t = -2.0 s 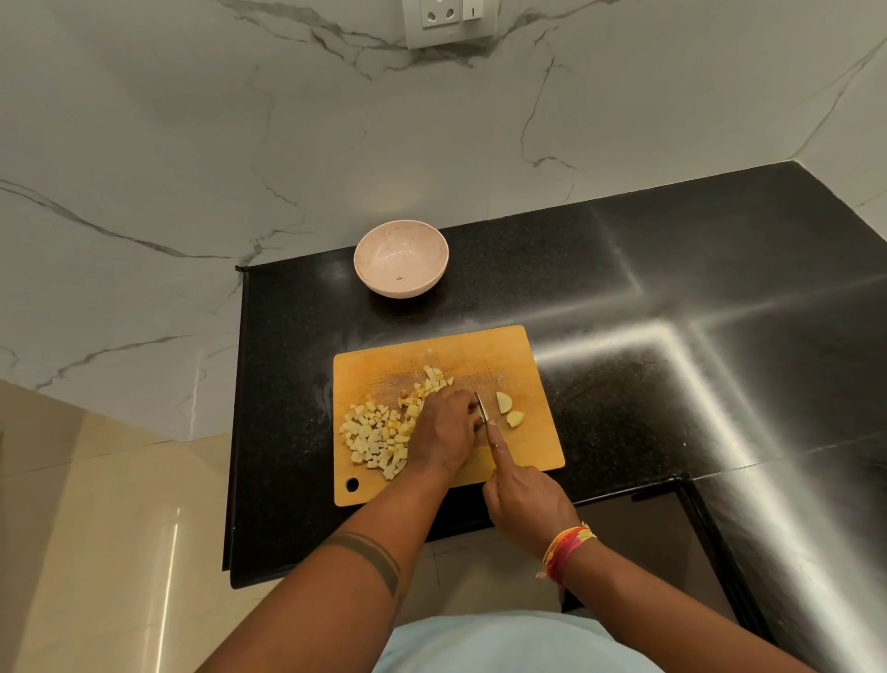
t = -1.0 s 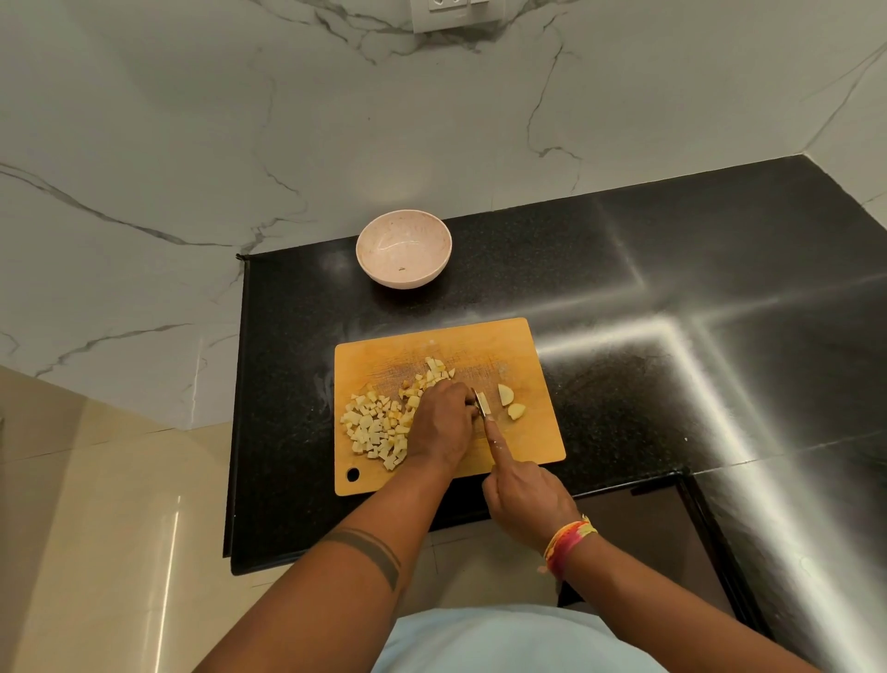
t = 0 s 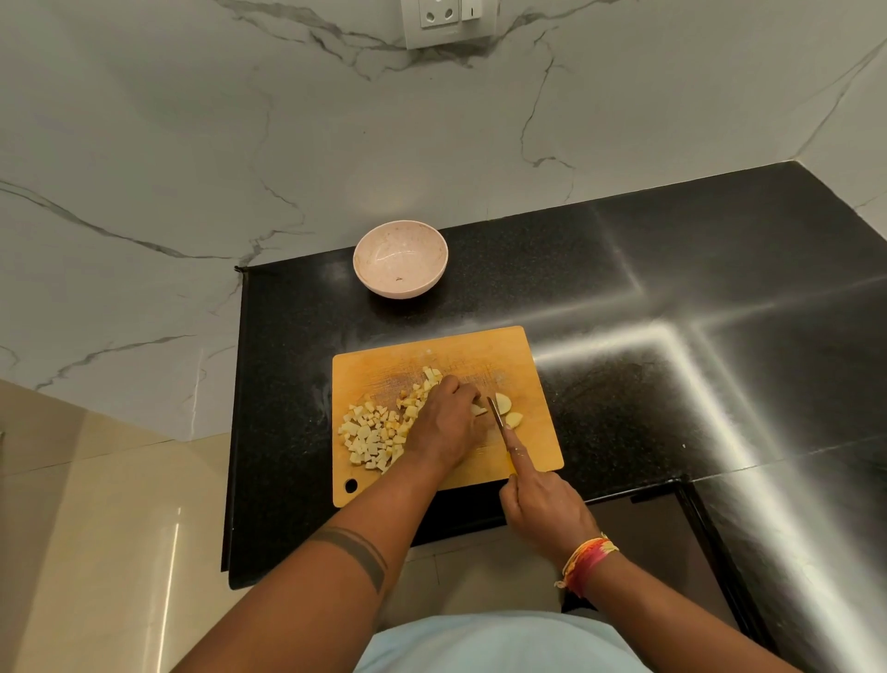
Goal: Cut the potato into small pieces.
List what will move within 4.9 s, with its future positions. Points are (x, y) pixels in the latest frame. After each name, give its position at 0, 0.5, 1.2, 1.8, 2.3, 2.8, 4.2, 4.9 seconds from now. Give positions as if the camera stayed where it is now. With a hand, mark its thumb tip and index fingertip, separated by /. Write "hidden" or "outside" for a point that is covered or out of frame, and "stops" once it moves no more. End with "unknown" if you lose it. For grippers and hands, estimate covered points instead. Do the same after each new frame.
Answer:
yellow-handled knife: (500, 429) (490, 428) (490, 443) (479, 439) (471, 426) (526, 416) (497, 428) (515, 440)
potato wedge: (503, 402) (503, 402) (503, 402) (503, 402) (503, 402) (507, 404) (483, 410) (486, 411)
left hand: (481, 408)/(476, 390) (468, 407)/(468, 395) (467, 408)/(461, 395) (459, 403)/(454, 396) (458, 401)/(455, 393) (506, 404)/(508, 388) (479, 413)/(479, 400) (482, 410)/(477, 396)
right hand: (511, 484)/(512, 419) (500, 484)/(502, 418) (501, 505)/(505, 438) (492, 498)/(493, 433) (476, 480)/(484, 418) (526, 459)/(534, 404) (505, 484)/(507, 419) (523, 501)/(530, 436)

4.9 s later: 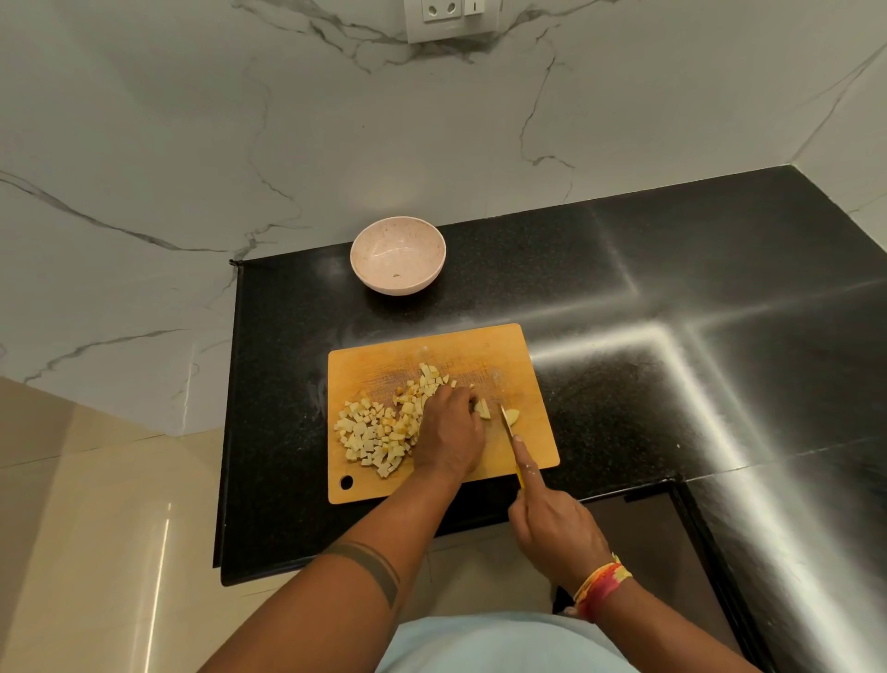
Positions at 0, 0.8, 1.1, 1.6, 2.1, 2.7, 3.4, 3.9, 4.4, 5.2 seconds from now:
yellow-handled knife: (511, 438) (492, 433) (483, 430) (486, 441) (480, 441) (536, 425) (524, 430) (520, 430) (524, 431) (516, 417)
left hand: (478, 408)/(474, 394) (470, 409)/(470, 395) (465, 408)/(464, 401) (460, 407)/(461, 400) (459, 404)/(459, 403) (515, 415)/(514, 398) (497, 410)/(505, 392) (504, 410)/(501, 398) (501, 410)/(507, 392) (506, 404)/(503, 400)
right hand: (518, 499)/(526, 435) (497, 490)/(502, 424) (489, 485)/(492, 420) (497, 504)/(502, 437) (492, 502)/(495, 435) (538, 481)/(547, 419) (526, 483)/(534, 425) (523, 481)/(529, 422) (528, 482)/(536, 423) (519, 472)/(530, 411)

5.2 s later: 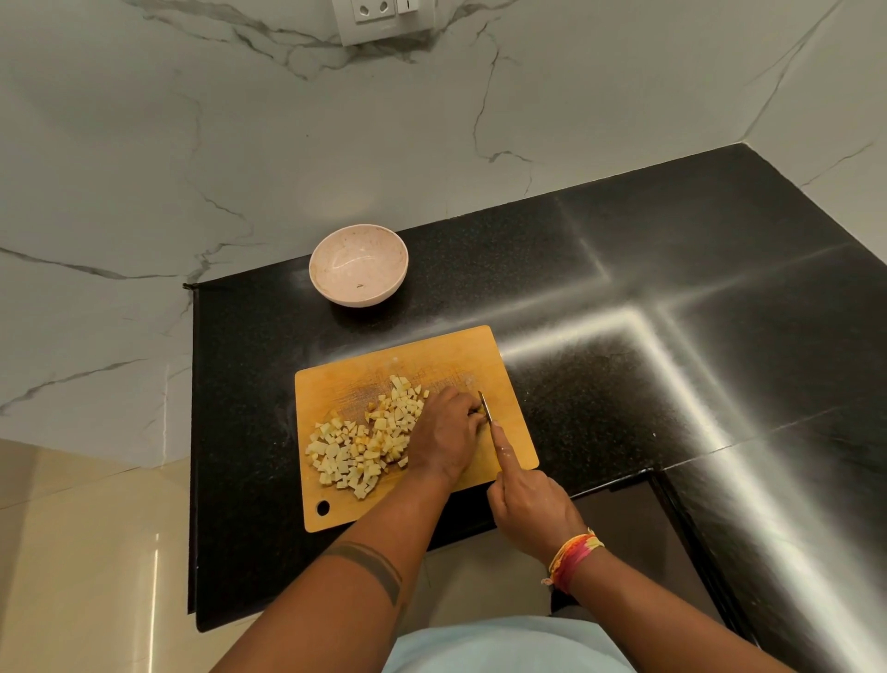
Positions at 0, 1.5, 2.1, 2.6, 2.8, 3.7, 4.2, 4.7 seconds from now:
yellow-handled knife: (491, 423) (490, 426) (515, 435) (510, 435) (507, 439) (504, 439) (500, 437) (489, 425)
right hand: (498, 480)/(504, 417) (501, 486)/(503, 422) (526, 488)/(526, 425) (521, 482)/(521, 422) (516, 491)/(517, 430) (506, 488)/(510, 428) (500, 495)/(507, 432) (494, 479)/(496, 417)

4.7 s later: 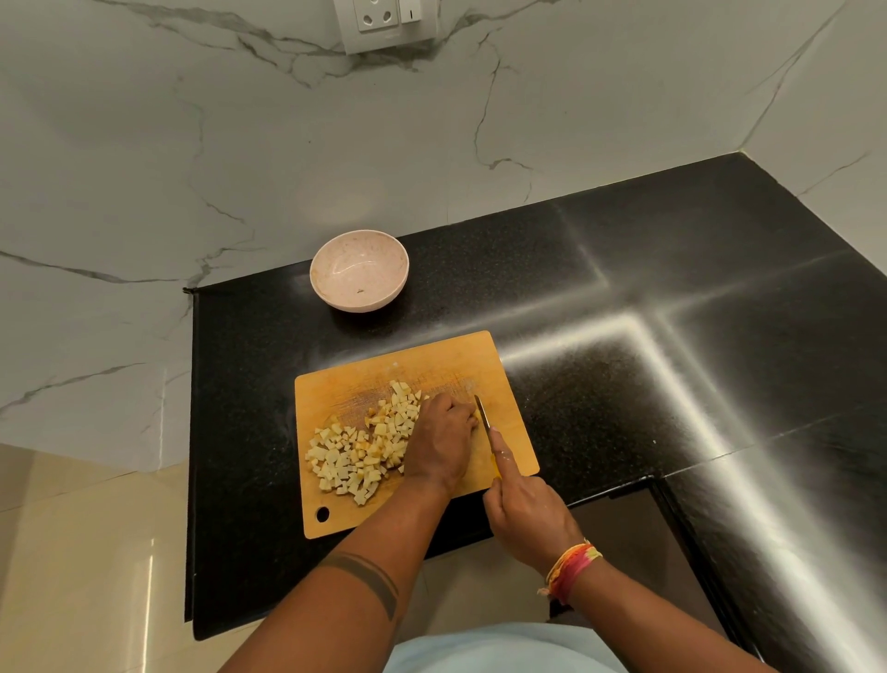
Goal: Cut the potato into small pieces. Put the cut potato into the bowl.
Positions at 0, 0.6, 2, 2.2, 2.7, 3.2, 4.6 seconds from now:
yellow-handled knife: (489, 432) (492, 458) (499, 441) (454, 437) (478, 414) (555, 364) (491, 336)
diced potato pieces: (363, 447) (363, 447) (363, 447) (363, 447) (363, 447) (363, 447) (397, 421)
small potato chunk: (475, 415) (476, 417) (473, 414) (448, 419) hidden hidden hidden
left hand: (472, 415)/(470, 405) (473, 415)/(470, 408) (451, 414)/(452, 407) (439, 414)/(442, 406) (450, 388)/(456, 384) (526, 372)/(533, 372) (396, 446)/(374, 391)
right hand: (494, 486)/(497, 424) (500, 522)/(507, 453) (500, 498)/(506, 434) (464, 495)/(467, 430) (496, 449)/(485, 401) (547, 406)/(554, 372) (414, 442)/(399, 377)

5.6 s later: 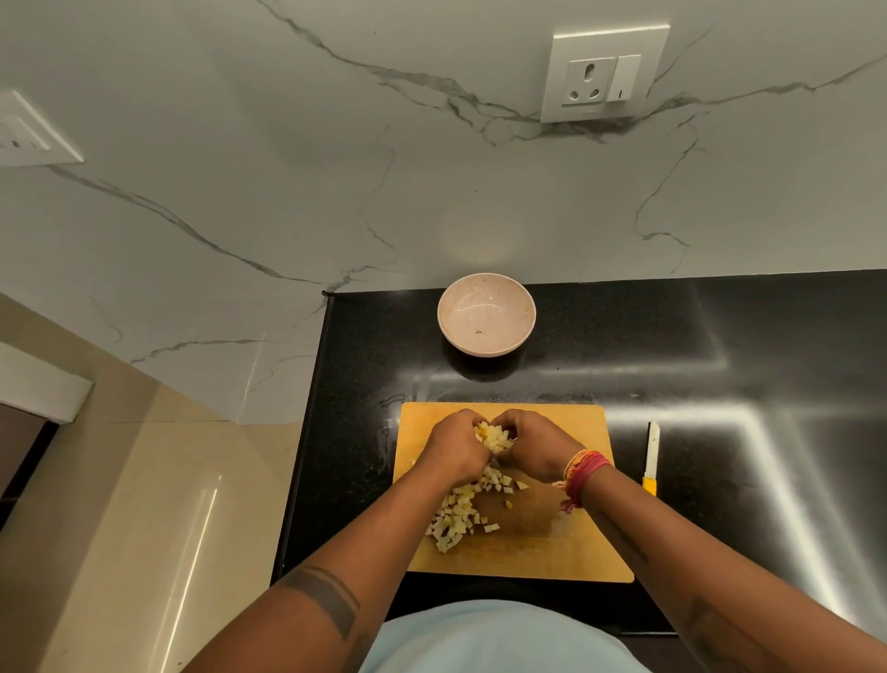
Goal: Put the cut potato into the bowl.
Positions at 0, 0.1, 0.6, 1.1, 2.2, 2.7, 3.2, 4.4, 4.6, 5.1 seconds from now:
pink bowl: (486, 315) (486, 315) (486, 315) (486, 315) (496, 359) (481, 356) stops
diced potato pieces: (492, 438) (495, 432) (496, 330) (487, 329) (462, 503) (462, 503) (457, 501) (461, 496) (454, 497) (439, 485)
left hand: (485, 450)/(483, 419) (485, 440)/(483, 411) (490, 337)/(488, 321) (469, 332)/(473, 322) (443, 361)/(431, 354) (441, 362)/(436, 357) (421, 459)/(413, 444) (420, 484)/(431, 459) (418, 482)/(428, 462) (402, 489)/(416, 473)
right hand: (495, 460)/(489, 432) (496, 451)/(491, 426) (498, 346)/(492, 329) (505, 337)/(494, 329) (542, 362)/(555, 342) (508, 362)/(504, 353) (493, 462)/(494, 426) (499, 493)/(494, 457) (462, 517)/(463, 479) (434, 513)/(432, 489)

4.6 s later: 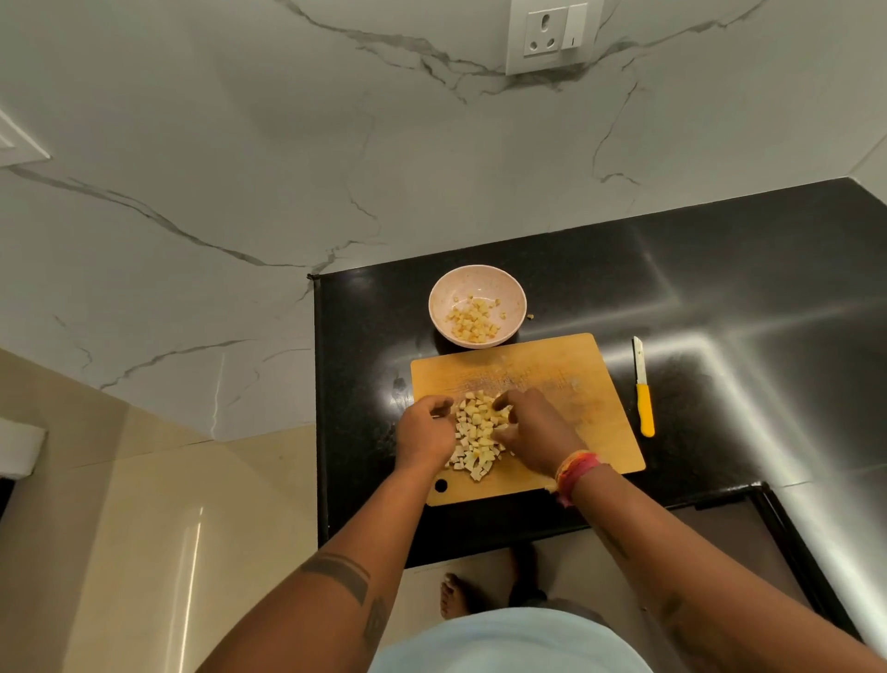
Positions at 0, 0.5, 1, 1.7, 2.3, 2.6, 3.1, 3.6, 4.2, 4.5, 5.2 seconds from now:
diced potato pieces: (477, 433) (462, 425) (477, 429) (491, 417) (489, 414) (490, 401) (496, 374) (486, 297) (485, 423) (485, 423) (482, 431)
left hand: (444, 423)/(448, 406) (430, 432)/(440, 416) (466, 430)/(450, 406) (481, 429)/(470, 384) (489, 433)/(478, 381) (490, 415)/(482, 383) (501, 391)/(486, 359) (484, 313)/(475, 286) (471, 336)/(475, 331) (478, 381)/(475, 371) (456, 424)/(469, 390)
right hand: (490, 445)/(484, 413) (464, 447)/(458, 426) (486, 422)/(488, 406) (507, 430)/(516, 386) (503, 436)/(492, 386) (495, 415)/(493, 390) (503, 390)/(495, 365) (490, 312)/(484, 289) (497, 336)/(485, 331) (483, 384)/(475, 378) (488, 479)/(476, 403)

